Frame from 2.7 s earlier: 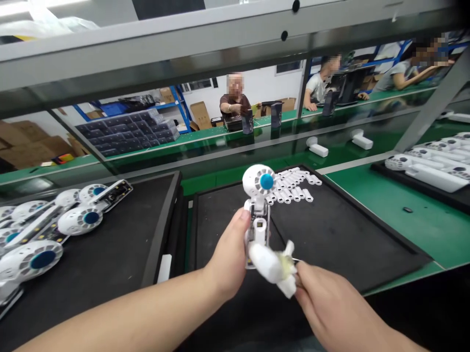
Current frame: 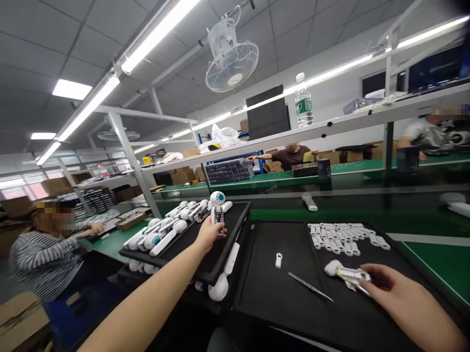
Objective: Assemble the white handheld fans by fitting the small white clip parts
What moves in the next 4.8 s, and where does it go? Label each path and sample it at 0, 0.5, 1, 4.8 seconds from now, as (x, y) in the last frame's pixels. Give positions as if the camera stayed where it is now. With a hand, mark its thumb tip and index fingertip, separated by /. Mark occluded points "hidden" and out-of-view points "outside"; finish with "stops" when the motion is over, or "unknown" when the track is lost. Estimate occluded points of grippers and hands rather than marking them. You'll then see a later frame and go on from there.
white handheld fan: (217, 212) (293, 226) (299, 238) (328, 200)
left hand: (227, 224)/(223, 218) (299, 244)/(295, 214) (300, 245)/(299, 221) (222, 215)/(224, 216)

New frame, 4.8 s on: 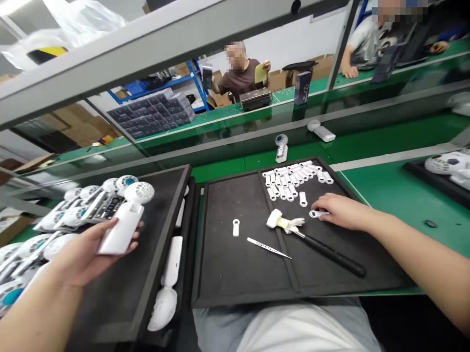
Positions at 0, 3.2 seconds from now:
padded hammer with black handle: (308, 240) (318, 236)
white handheld fan: (126, 219) (250, 196)
small white clip: (318, 213) (251, 206)
left hand: (128, 222)/(137, 218) (256, 223)/(254, 201)
right hand: (322, 215)/(311, 210) (300, 244)/(299, 250)

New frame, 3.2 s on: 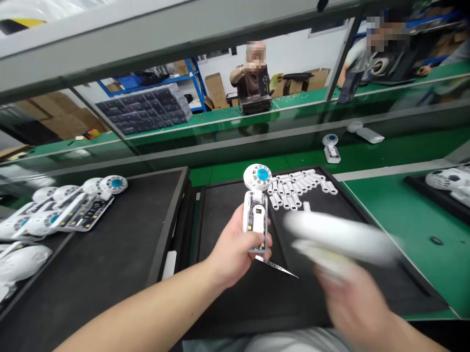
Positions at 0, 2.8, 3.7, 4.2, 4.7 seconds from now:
padded hammer with black handle: (338, 259) (404, 288) (404, 288) (404, 288) (422, 280)
white handheld fan: (256, 207) (269, 155) stops
white handheld fan: hidden hidden (253, 209) (250, 207) (245, 203)
small white clip: hidden (310, 212) (278, 236) (259, 229) (255, 218)
right hand: (313, 266)/(309, 270) (314, 218)/(304, 212) (278, 235)/(276, 219) (284, 246)/(290, 221) (314, 262)/(309, 271)

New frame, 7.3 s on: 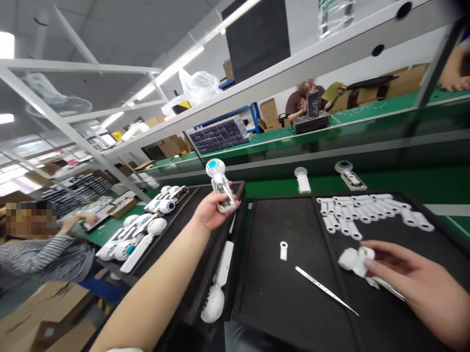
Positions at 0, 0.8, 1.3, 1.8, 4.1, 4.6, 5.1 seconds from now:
padded hammer with black handle: (382, 282) (382, 282) (395, 287) (345, 252) (389, 281) (389, 281) hidden
white handheld fan: (220, 186) (323, 223) (296, 205) (310, 202) (303, 177) stops
white handheld fan: hidden hidden hidden hidden hidden (161, 210) (242, 198)
small white clip: (363, 257) (328, 247) (297, 217) (313, 215) hidden hidden hidden
small white clip: hidden hidden hidden hidden (414, 258) (382, 260) (338, 264)
left hand: (229, 193)/(231, 187) (331, 268)/(319, 213) (308, 237)/(300, 211) (327, 249)/(315, 210) unknown
right hand: (360, 257)/(359, 246) (326, 246)/(329, 237) (384, 285)/(392, 285) (350, 265)/(353, 286) (432, 273)/(428, 272) unknown

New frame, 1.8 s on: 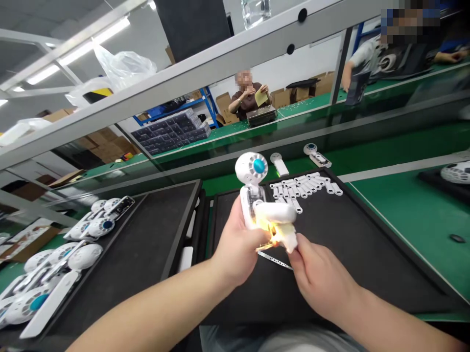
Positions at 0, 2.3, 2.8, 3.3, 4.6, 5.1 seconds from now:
padded hammer with black handle: (286, 235) (324, 244) (324, 244) hidden (329, 245) hidden
white handheld fan: (253, 196) (252, 171) stops
white handheld fan: hidden hidden (81, 242) (192, 203) (251, 210) (262, 202)
small white clip: hidden (338, 221) (317, 230) (286, 244) (253, 221) (266, 220)
right hand: (291, 244)/(296, 262) (347, 229)/(346, 229) unknown

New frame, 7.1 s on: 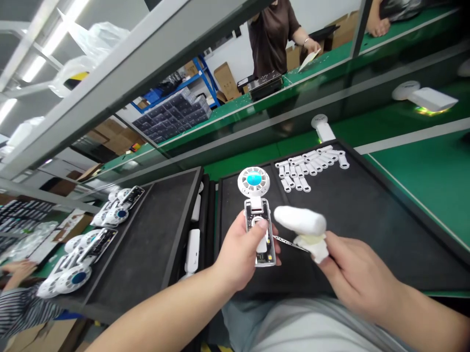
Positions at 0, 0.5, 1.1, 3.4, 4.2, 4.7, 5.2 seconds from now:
padded hammer with black handle: (314, 244) (310, 245) (342, 206) hidden (349, 243) (337, 229) hidden
white handheld fan: (258, 215) (257, 207) (248, 213) (258, 145) stops
white handheld fan: hidden hidden hidden (182, 203) (262, 219) (250, 224) (255, 205)
small white clip: (260, 233) (261, 223) (250, 230) hidden hidden hidden hidden
small white clip: hidden hidden hidden (291, 220) (271, 240) (255, 236) (262, 221)
left hand: (273, 223)/(263, 222) (279, 234)/(263, 213) (261, 231)/(254, 222) (186, 230)/(185, 207) (281, 253)/(255, 214) (268, 249)/(258, 224) (278, 244)/(263, 214)
right hand: (315, 250)/(320, 264) (304, 245)/(306, 260) (341, 215)/(349, 221) (291, 221)/(289, 208) (272, 239)/(273, 229) (318, 232)/(324, 217) unknown

